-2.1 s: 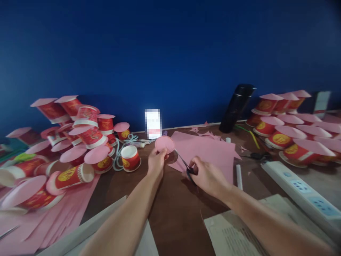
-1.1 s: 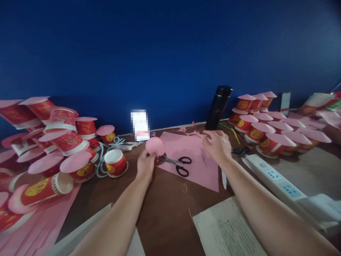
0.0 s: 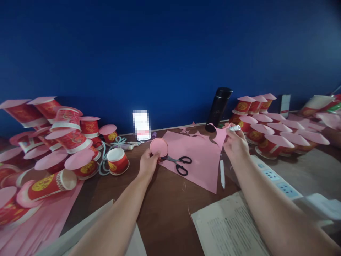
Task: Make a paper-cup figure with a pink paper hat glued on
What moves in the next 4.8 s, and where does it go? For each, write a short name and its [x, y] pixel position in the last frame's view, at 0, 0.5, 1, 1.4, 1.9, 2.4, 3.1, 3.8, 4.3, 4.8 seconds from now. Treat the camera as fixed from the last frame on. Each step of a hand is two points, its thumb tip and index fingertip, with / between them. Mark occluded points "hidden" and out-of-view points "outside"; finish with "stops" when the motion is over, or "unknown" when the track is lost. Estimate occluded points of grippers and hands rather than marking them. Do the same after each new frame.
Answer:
pink paper circle: [159, 147] [160, 148] [162, 149] [163, 150] [171, 151] stops
white glue stick: [234, 128] [231, 128] [207, 135] [193, 144] [192, 143] [195, 142] [197, 143] [196, 146] stops
glue stick with purple label: [127, 147] [127, 147] [127, 147] [127, 147] hidden hidden [165, 151] [170, 158] [172, 163] [170, 169]
left hand: [160, 151]/[159, 153] [160, 151]/[159, 153] [160, 153]/[159, 153] [161, 155]/[160, 152] [144, 151]/[143, 140] [132, 148]/[130, 146] [168, 154]/[167, 146] [174, 161]/[172, 155] [176, 168]/[176, 153] [177, 171]/[179, 161]
right hand: [226, 129]/[231, 127] [229, 127]/[231, 125] [207, 133]/[203, 131] [190, 143]/[191, 145] [189, 147]/[192, 146] [194, 146]/[195, 144] [194, 144]/[200, 134] [176, 159]/[170, 159] [177, 162]/[173, 161] [174, 168]/[170, 167]

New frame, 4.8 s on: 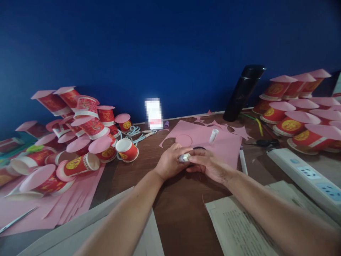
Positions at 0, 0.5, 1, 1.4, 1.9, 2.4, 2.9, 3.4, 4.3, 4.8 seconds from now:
black-handled scissors: [198, 149] [198, 149] [198, 149] [198, 149] [198, 149] [198, 149] [198, 149] [198, 149] [198, 149] [190, 154]
glue stick with purple label: [184, 158] [184, 158] [184, 159] [185, 159] [185, 160] [185, 159] [186, 160] [165, 144] [158, 142] [144, 141]
left hand: [191, 160]/[194, 150] [191, 160]/[193, 150] [192, 160]/[193, 149] [192, 160]/[192, 150] [194, 162]/[194, 153] [194, 162]/[194, 151] [195, 164]/[193, 152] [170, 145]/[173, 140] [158, 144]/[157, 138] [173, 139]/[173, 139]
right hand: [189, 158]/[184, 156] [187, 157]/[183, 157] [189, 155]/[184, 156] [190, 159]/[186, 156] [188, 159]/[184, 158] [190, 159]/[186, 156] [188, 158]/[186, 158] [197, 142]/[195, 146] [192, 152]/[192, 152] [191, 156]/[187, 151]

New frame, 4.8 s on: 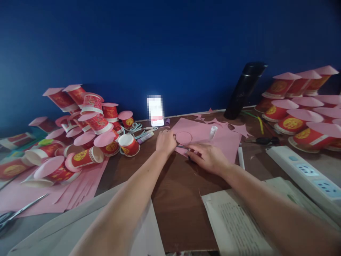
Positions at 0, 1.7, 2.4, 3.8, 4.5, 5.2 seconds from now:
pink paper circle: [184, 138] hidden [172, 159] [172, 163] stops
right hand: [189, 152]/[185, 147] [189, 154]/[186, 152] [188, 153]/[187, 155] [181, 165]/[183, 168] [179, 172]/[180, 175] [183, 164]/[184, 164]

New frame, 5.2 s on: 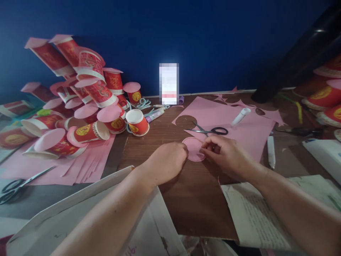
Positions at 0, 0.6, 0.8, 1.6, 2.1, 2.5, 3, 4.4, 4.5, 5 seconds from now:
right hand: [202, 149]/[204, 150] [198, 149]/[199, 153] [200, 149]/[201, 154] [197, 149]/[203, 153] [198, 149]/[201, 153] [201, 147]/[204, 149] [199, 150]/[204, 154] [199, 156]/[201, 159] [201, 152]/[205, 153] [197, 152]/[198, 151]

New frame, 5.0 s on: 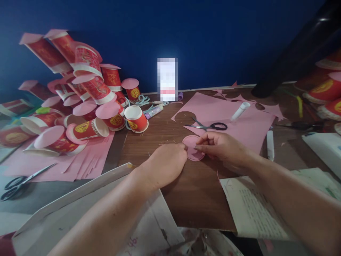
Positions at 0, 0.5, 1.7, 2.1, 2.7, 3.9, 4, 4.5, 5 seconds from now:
left hand: [183, 155]/[183, 160] [181, 154]/[182, 158] [183, 157]/[183, 159] [181, 157]/[182, 160] [179, 158]/[180, 159] [181, 154]/[185, 157] [181, 155]/[185, 158] [185, 140]/[183, 134] [185, 140]/[182, 139]

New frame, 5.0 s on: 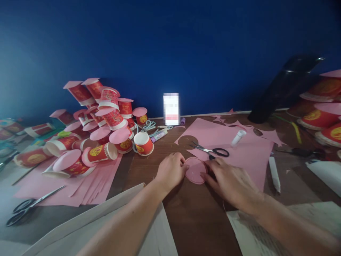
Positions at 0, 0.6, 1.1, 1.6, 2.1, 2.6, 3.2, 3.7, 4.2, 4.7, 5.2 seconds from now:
pink paper circle: [196, 171] [191, 155] [197, 153] [194, 151] [199, 152] [204, 153] [197, 149] [198, 152] [199, 154] stops
left hand: [188, 165]/[185, 164] [179, 153]/[178, 155] [190, 154]/[187, 154] [192, 157]/[189, 162] [197, 158]/[194, 163] [202, 162]/[199, 170] [197, 159]/[194, 163] [196, 160]/[192, 167] [200, 159]/[195, 167] [198, 161]/[197, 167] [199, 161]/[198, 166]
right hand: [206, 172]/[207, 167] [209, 160]/[210, 150] [204, 157]/[205, 166] [201, 162]/[201, 164] [200, 165]/[199, 165] [203, 165]/[202, 166] [207, 172]/[201, 164] [207, 156]/[212, 161] [205, 157]/[209, 163] stops

